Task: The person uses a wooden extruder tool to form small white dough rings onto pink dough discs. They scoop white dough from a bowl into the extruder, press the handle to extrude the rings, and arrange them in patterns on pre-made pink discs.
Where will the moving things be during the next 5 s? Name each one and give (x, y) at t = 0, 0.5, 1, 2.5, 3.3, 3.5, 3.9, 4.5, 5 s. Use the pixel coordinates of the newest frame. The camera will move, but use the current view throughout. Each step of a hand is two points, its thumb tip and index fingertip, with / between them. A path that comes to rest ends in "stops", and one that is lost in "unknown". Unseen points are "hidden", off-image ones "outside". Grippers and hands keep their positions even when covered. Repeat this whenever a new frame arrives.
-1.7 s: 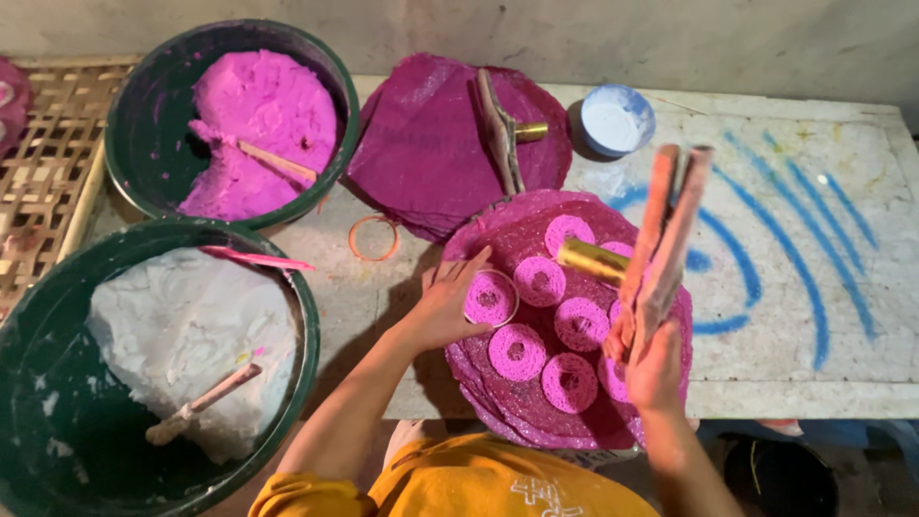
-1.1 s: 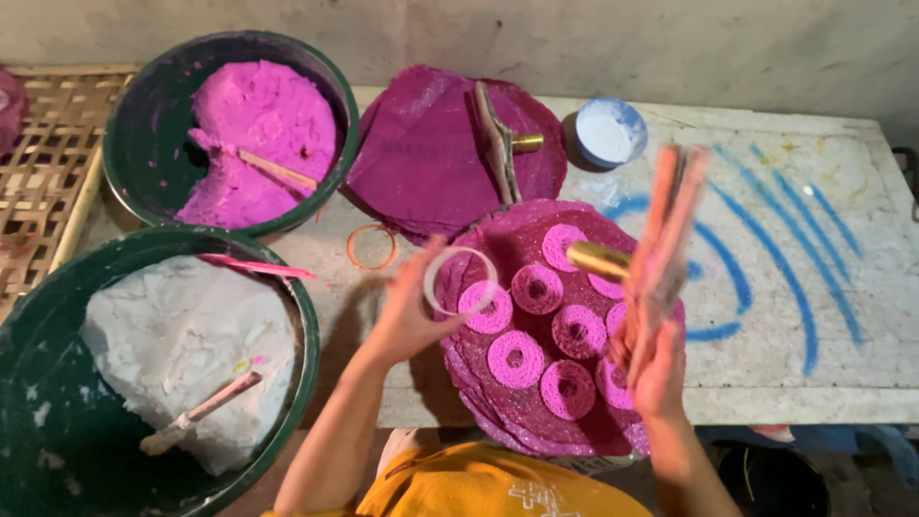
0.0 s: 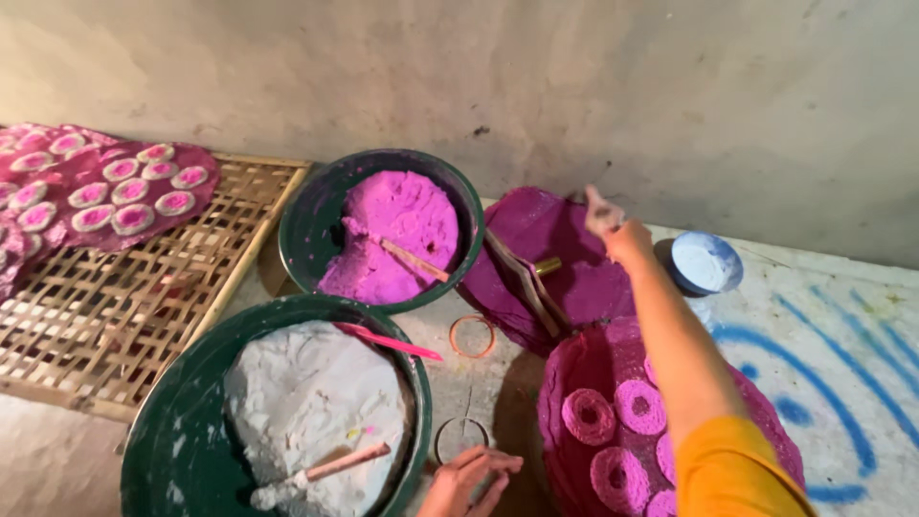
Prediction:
wooden extruder with brass nozzle (white dough): (603, 215) outside hidden (62, 438) (132, 460) (105, 453) (118, 449) (52, 452) (101, 423)
wooden scoop stick for white dough: (327, 470) (327, 470) (327, 470) (253, 378) (253, 415) (194, 443) (159, 429) (127, 405) (156, 427)
left hand: (497, 479)/(510, 462) outside/(464, 506) outside (153, 416)/(114, 393) (228, 449)/(222, 394) (190, 437)/(185, 395) (207, 426)/(208, 380) (154, 433)/(112, 378) (182, 401)/(186, 362)
right hand: (592, 231)/(608, 245) outside outside (283, 392)/(285, 377) (215, 459)/(208, 442) (250, 449)/(236, 433) (221, 427)/(215, 417) (205, 401)/(196, 389) (224, 430)/(202, 417)

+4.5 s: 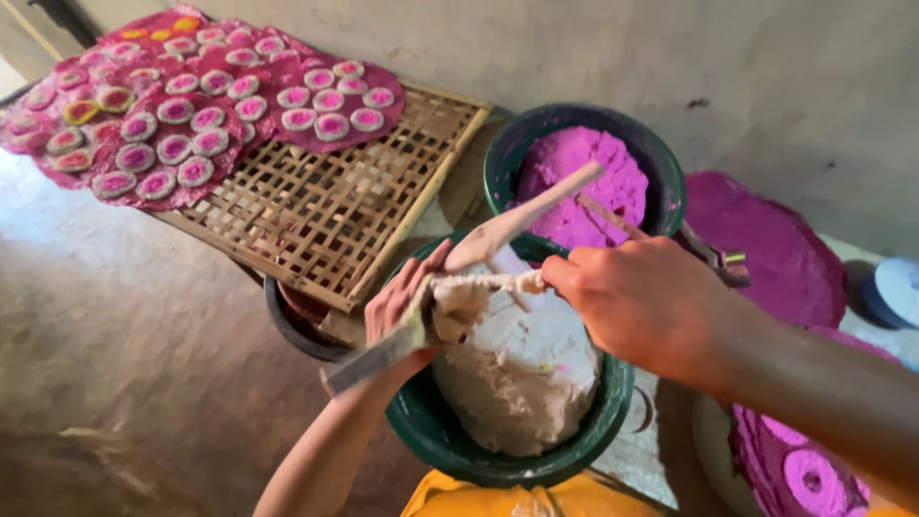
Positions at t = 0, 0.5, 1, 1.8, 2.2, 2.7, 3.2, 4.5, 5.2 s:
wooden extruder with brass nozzle (white dough): (448, 306) (439, 293) (465, 318) (430, 269) (440, 264) (393, 234) (670, 402) outside outside
wooden scoop stick for white dough: (528, 281) (529, 309) (600, 316) (502, 249) (506, 255) (484, 379) (566, 442) stops
left hand: (454, 315)/(441, 256) (463, 294)/(460, 259) (487, 318)/(484, 275) (448, 260)/(420, 222) (457, 270)/(435, 237) (420, 255)/(409, 227) (615, 427)/(634, 394) (880, 309)/(897, 298) (886, 301)/outside
right hand: (586, 297)/(565, 285) (580, 329)/(549, 312) (519, 340)/(514, 330) (561, 293)/(525, 248) (548, 308)/(547, 308) (531, 394)/(509, 361) (888, 418)/(823, 305) outside outside

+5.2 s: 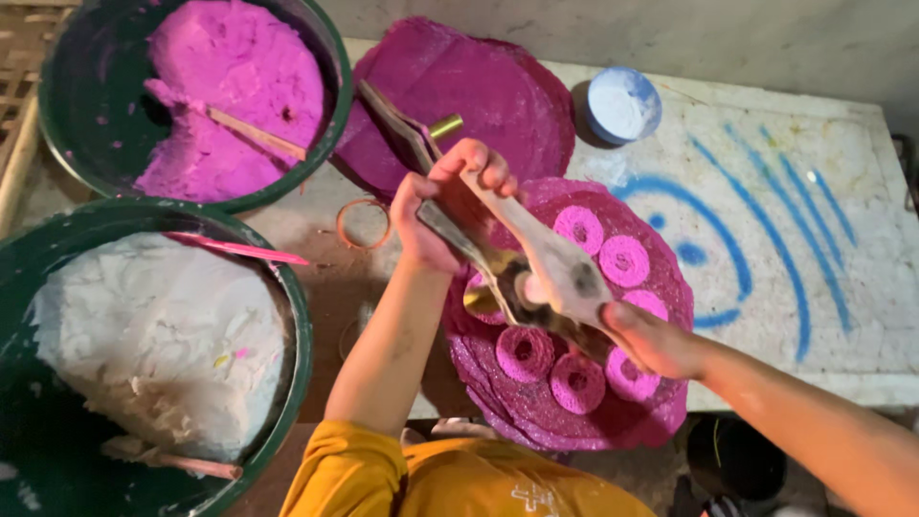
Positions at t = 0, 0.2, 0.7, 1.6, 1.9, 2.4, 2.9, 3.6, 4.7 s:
wooden extruder with brass nozzle (white dough): (549, 280) (583, 313) (591, 317) (590, 245) (637, 274) (646, 292) (645, 342) (670, 339) (687, 299)
left hand: (429, 188)/(470, 169) (469, 219)/(504, 198) (490, 213)/(523, 222) (514, 145)/(533, 151) (560, 159)/(587, 160) (578, 187)/(594, 197) (578, 225)/(599, 234) (621, 205)/(638, 223) (650, 175)/(664, 199)
right hand: (612, 307)/(571, 339) (663, 331)/(617, 379) (651, 341)/(633, 389) (650, 261)/(641, 311) (713, 294)/(670, 337) (707, 317)/(692, 366) (714, 380)/(682, 427) (740, 384)/(703, 415) (759, 335)/(735, 359)

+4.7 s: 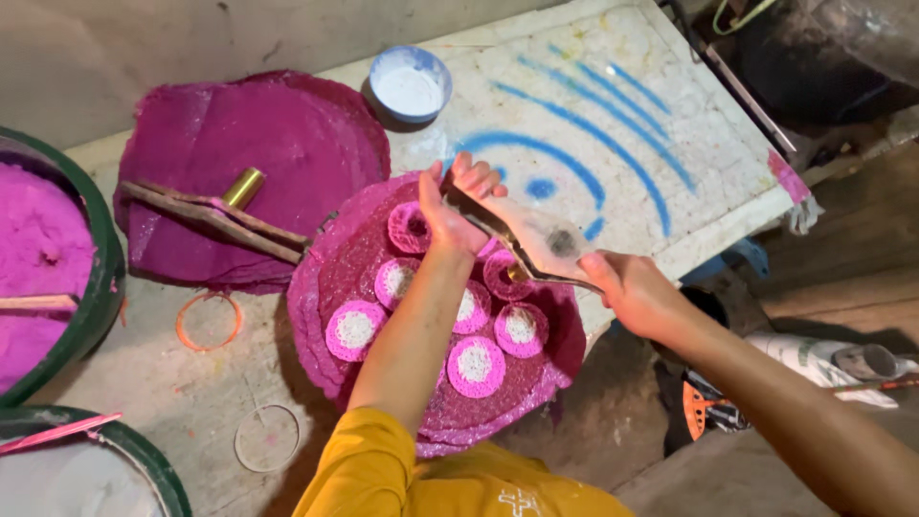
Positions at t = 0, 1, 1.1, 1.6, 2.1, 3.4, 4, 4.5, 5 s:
wooden extruder with brass nozzle (white dough): (537, 244) (494, 196) (496, 194) (450, 182) (413, 178) (278, 157) stops
magenta mesh mat with pink dough discs: (452, 316) (452, 316) (452, 316) (452, 316) (452, 316) (447, 297) (437, 286) (419, 282) (437, 272)
left hand: (435, 159)/(457, 176) (388, 117)/(422, 133) (392, 125)/(424, 136) (320, 114)/(358, 123) (257, 111)/(310, 124) (325, 292)/(316, 280) (330, 289)/(321, 283) (305, 298)/(292, 294) (352, 256)/(337, 253)
right hand: (587, 258)/(588, 283) (541, 186)/(540, 204) (543, 182)/(541, 200) (489, 176)/(504, 200) (440, 174)/(455, 195) (629, 340)/(626, 331) (541, 259)/(548, 253) (553, 221)/(558, 216) (572, 190)/(574, 194)

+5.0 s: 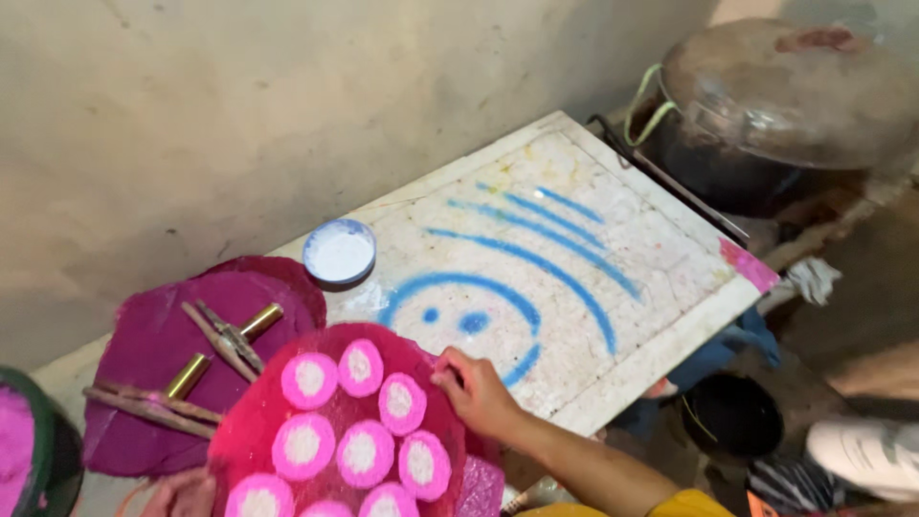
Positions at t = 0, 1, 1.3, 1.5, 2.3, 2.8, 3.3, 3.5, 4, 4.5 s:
wooden extruder with brass nozzle (white dough): (230, 342) (230, 342) (230, 342) (230, 342) (230, 342) (230, 342) (230, 342) (230, 342) (230, 342) (184, 306)
magenta mesh mat with pink dough discs: (347, 442) (547, 212) (548, 188) stops
stack of magenta mesh mats: (481, 485) (481, 485) (481, 485) (322, 480) (325, 490) (313, 502) (324, 509) (331, 490) outside outside
left hand: (215, 472)/(207, 465) (502, 189)/(478, 181) (420, 333)/(401, 318) outside outside outside outside outside outside outside
right hand: (436, 370)/(442, 372) (618, 135)/(629, 116) (565, 231)/(560, 220) (501, 335)/(481, 316) outside (411, 459)/(428, 417) (396, 461)/(415, 403) (396, 470)/(411, 412) (202, 438)/(197, 415) (157, 347)/(181, 328)

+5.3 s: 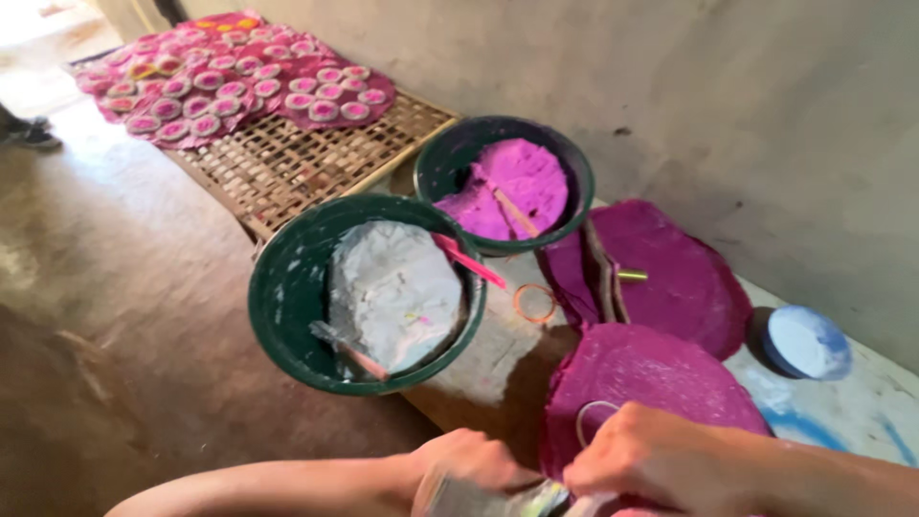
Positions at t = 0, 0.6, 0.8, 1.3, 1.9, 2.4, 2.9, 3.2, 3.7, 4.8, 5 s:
wooden extruder with brass nozzle (white dough): (524, 500) (282, 311) (308, 267) (254, 261) (264, 258) (281, 233) (343, 259) (346, 255) (321, 241) (331, 214) (320, 198)
wooden scoop stick for white dough: (352, 352) (352, 352) (352, 352) (308, 306) (362, 224) (362, 230) (326, 239) (401, 229) (322, 206) (357, 235) (319, 252)
left hand: (512, 499)/(531, 492) (234, 317)/(298, 305) (266, 276)/(299, 266) (263, 243)/(240, 218) (267, 245)/(250, 224) (273, 223)/(259, 197) (313, 243)/(333, 228) (339, 250)/(346, 213) (312, 233)/(306, 188) (315, 214)/(266, 143) (307, 208)/(260, 141)
right hand: outside/(616, 488) (435, 237)/(427, 232) (353, 170)/(331, 142) (333, 320)/(338, 319) (385, 232)/(387, 231) (380, 243)/(369, 232) (363, 260)/(356, 248) (348, 247)/(347, 240) (359, 222)/(353, 215) (374, 265)/(378, 258) (357, 272)/(359, 263)

